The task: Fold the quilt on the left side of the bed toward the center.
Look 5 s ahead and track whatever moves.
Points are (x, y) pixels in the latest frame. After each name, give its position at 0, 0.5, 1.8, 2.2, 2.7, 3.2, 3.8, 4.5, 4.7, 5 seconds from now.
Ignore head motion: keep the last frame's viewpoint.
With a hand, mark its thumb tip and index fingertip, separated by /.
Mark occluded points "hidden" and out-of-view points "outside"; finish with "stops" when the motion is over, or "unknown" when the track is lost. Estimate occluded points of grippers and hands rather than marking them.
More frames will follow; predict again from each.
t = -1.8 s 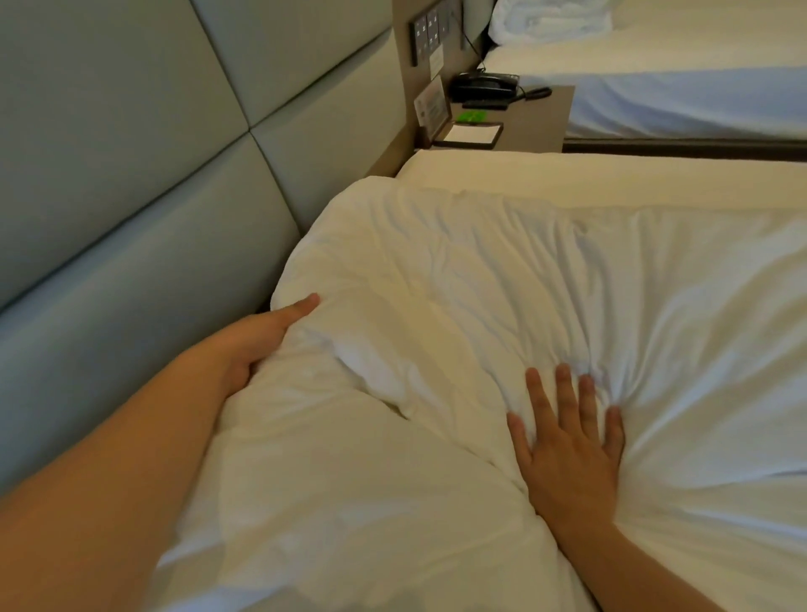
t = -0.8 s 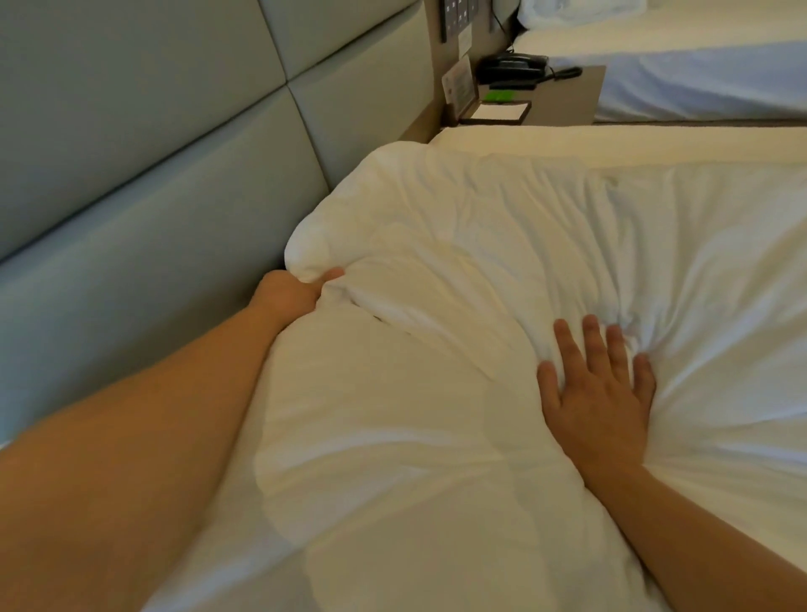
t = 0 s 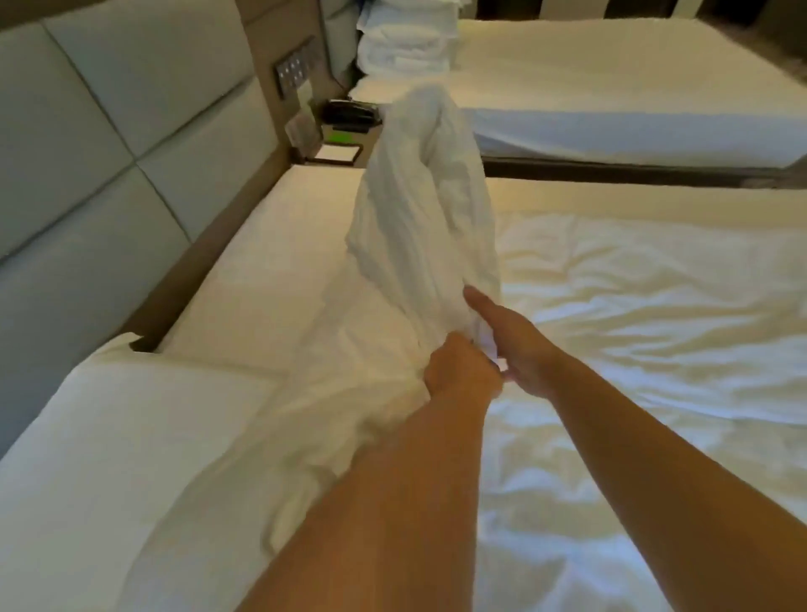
white quilt: (517, 404) (519, 450) (660, 425) (635, 419) (610, 397) (615, 430) (668, 451) outside outside outside
left hand: (493, 353)/(477, 345) (470, 589)/(475, 548) (642, 434)/(620, 387) (614, 434)/(583, 386) (618, 441)/(586, 391) (641, 448)/(601, 403) (753, 595)/(696, 512) outside outside outside
right hand: (464, 283)/(456, 308) (458, 331)/(500, 342) (683, 316)/(696, 337) (674, 312)/(668, 324) (562, 287)/(580, 250) (566, 323)/(572, 298) (622, 389)/(616, 355) outside outside outside

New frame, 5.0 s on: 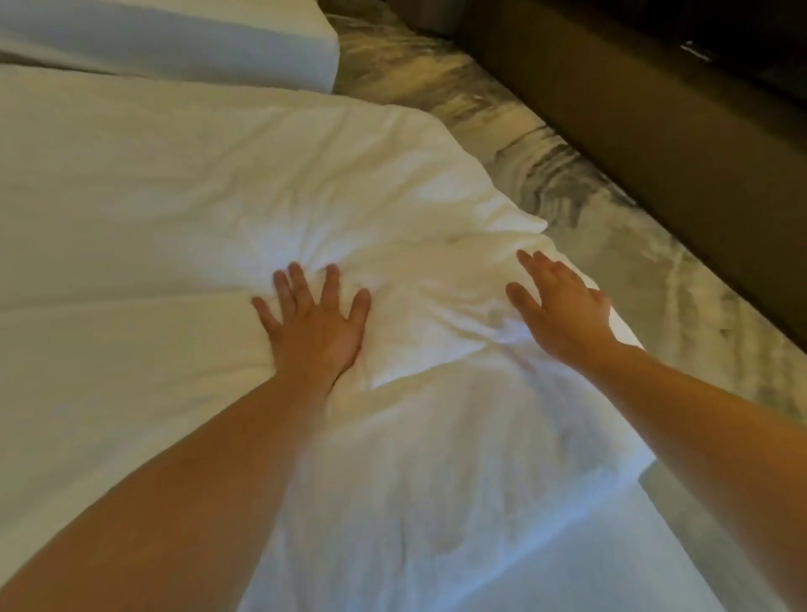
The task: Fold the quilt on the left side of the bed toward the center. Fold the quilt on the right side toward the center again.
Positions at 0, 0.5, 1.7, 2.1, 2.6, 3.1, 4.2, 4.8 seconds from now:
white quilt: (277, 315) (376, 282) (244, 240) outside outside outside outside outside
left hand: (364, 293)/(331, 266) (348, 316)/(326, 286) (209, 274)/(271, 288) outside outside outside outside outside
right hand: (515, 284)/(525, 250) (517, 213)/(536, 218) outside outside outside outside unknown

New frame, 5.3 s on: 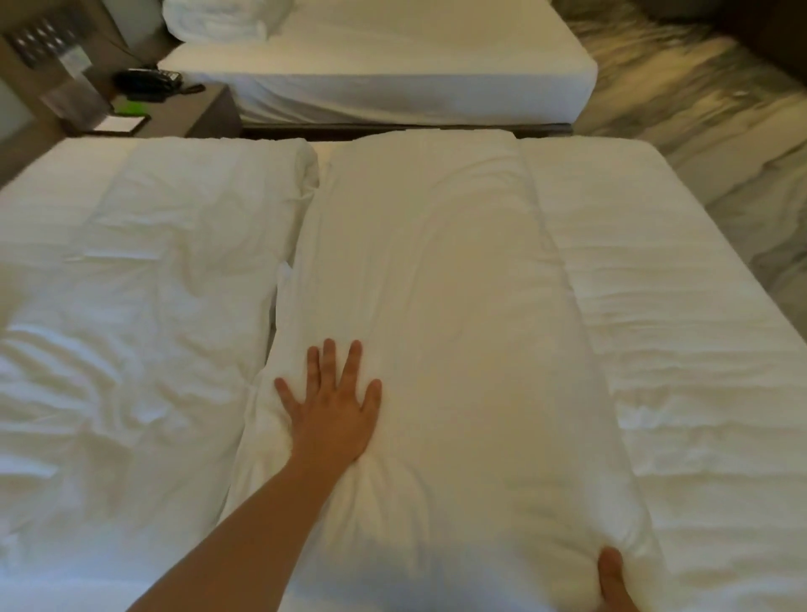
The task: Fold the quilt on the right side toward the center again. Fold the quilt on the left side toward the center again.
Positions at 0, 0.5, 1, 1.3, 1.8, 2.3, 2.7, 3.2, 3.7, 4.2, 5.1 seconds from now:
white quilt: (315, 341) (306, 337) (285, 360) (356, 385) (342, 412) (50, 368) (45, 408) (24, 396) (79, 358) (132, 307) (170, 305)
left hand: (373, 382)/(352, 341) (343, 416)/(311, 383) (339, 437)/(307, 404) (460, 529)/(416, 473) (378, 465)/(355, 420) outside outside outside outside (90, 311)/(85, 284) (99, 331)/(97, 310)

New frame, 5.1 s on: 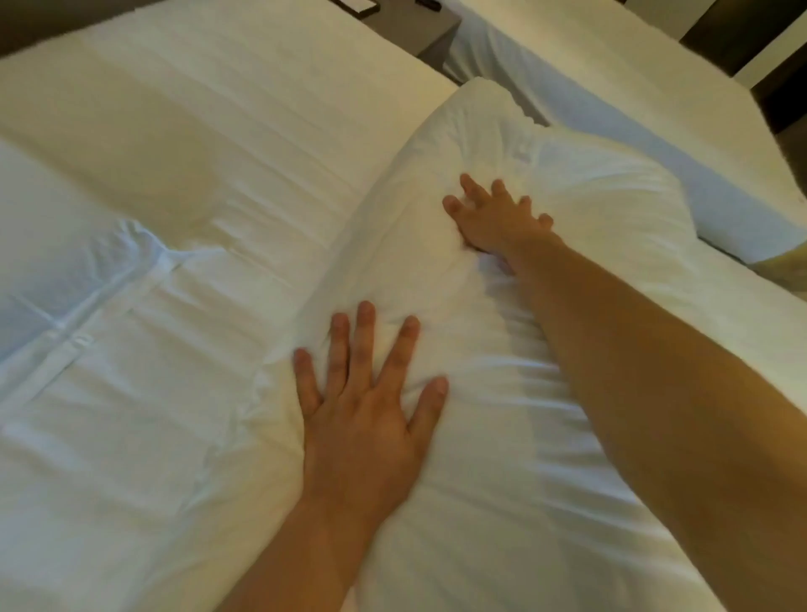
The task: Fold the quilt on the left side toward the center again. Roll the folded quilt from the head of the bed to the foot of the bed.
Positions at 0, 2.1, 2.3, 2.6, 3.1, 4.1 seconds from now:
white quilt: (485, 353) hidden outside (32, 67) outside outside
white pillow: (50, 259) (50, 259) (50, 259) (50, 259) (50, 259) outside

